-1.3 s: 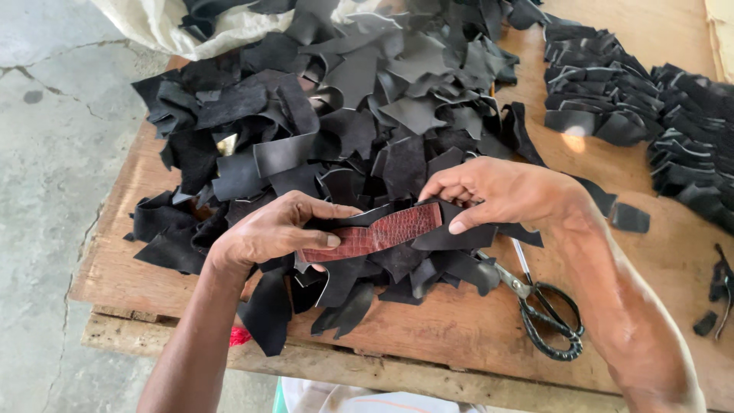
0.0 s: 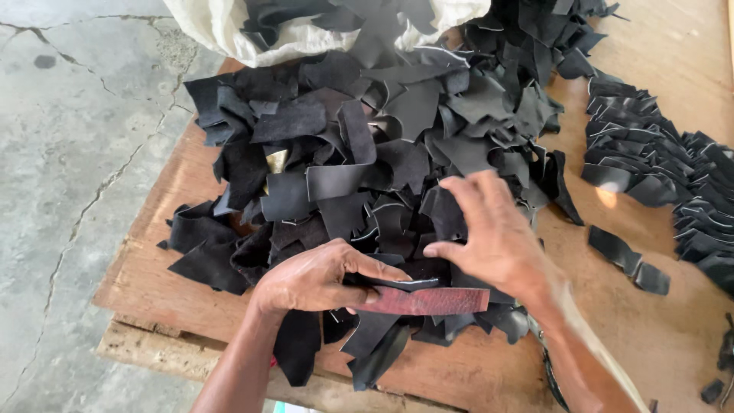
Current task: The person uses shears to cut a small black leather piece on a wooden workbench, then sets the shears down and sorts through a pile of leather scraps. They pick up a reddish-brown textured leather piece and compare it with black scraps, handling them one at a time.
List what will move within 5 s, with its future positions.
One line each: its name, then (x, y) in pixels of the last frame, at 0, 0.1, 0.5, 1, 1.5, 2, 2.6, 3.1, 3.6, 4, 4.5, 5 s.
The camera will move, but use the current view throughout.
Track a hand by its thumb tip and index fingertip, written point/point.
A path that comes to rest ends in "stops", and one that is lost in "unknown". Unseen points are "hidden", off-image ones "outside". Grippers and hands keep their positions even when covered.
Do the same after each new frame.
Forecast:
narrow black leather scrap: (443, 212) (443, 212) (499, 223) hidden hidden hidden hidden hidden hidden hidden hidden hidden
oblong black leather scrap: hidden hidden hidden (443, 214) (535, 237) (547, 259) hidden hidden hidden hidden hidden hidden
broad dark grey leather scrap: hidden hidden hidden hidden hidden hidden hidden (474, 190) (446, 249) (446, 249) hidden hidden
left hand: (370, 306)/(409, 276) (370, 305)/(407, 274) (367, 305)/(409, 278) (374, 309)/(406, 283) (370, 305)/(404, 280) (373, 309)/(403, 282) (368, 307)/(402, 280) (372, 306)/(403, 281) (374, 306)/(406, 279) (377, 300)/(404, 270) (370, 292)/(404, 263) (371, 296)/(401, 263)
right hand: (436, 244)/(451, 185) (436, 240)/(442, 179) (513, 202)/(524, 175) (450, 227)/(461, 211) (516, 234)/(498, 198) (514, 244)/(509, 227) (459, 238)/(456, 200) (491, 182)/(488, 179) (461, 192)/(459, 175) (340, 155)/(332, 91) (417, 209)/(419, 188) (344, 121)/(321, 98)

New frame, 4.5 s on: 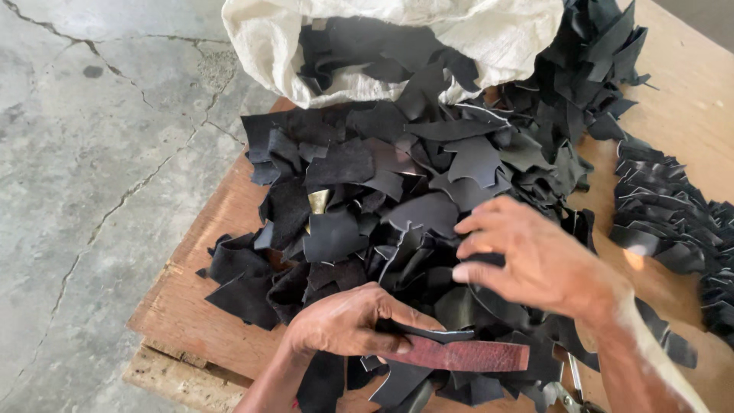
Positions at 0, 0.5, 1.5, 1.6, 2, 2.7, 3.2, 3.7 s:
reddish-brown textured leather strip: (455, 354) (455, 355) (454, 360) (454, 359) (458, 343) (468, 315) (468, 323) (467, 324)
jagged black leather scrap: hidden (360, 171) (564, 229) (553, 226) (515, 272) (508, 318) (508, 327) (499, 331)
left hand: (406, 354)/(442, 325) (407, 357)/(437, 324) (405, 361)/(437, 330) (400, 361)/(437, 332) (415, 355)/(443, 319) (437, 330)/(456, 293) (442, 341)/(457, 298) (446, 344)/(458, 298)
right hand: (458, 270)/(460, 248) (389, 173)/(370, 150) (518, 253)/(527, 223) (532, 252)/(519, 226) (553, 271)/(535, 245) (571, 302)/(518, 292) (568, 305)/(508, 290) (556, 302)/(503, 297)

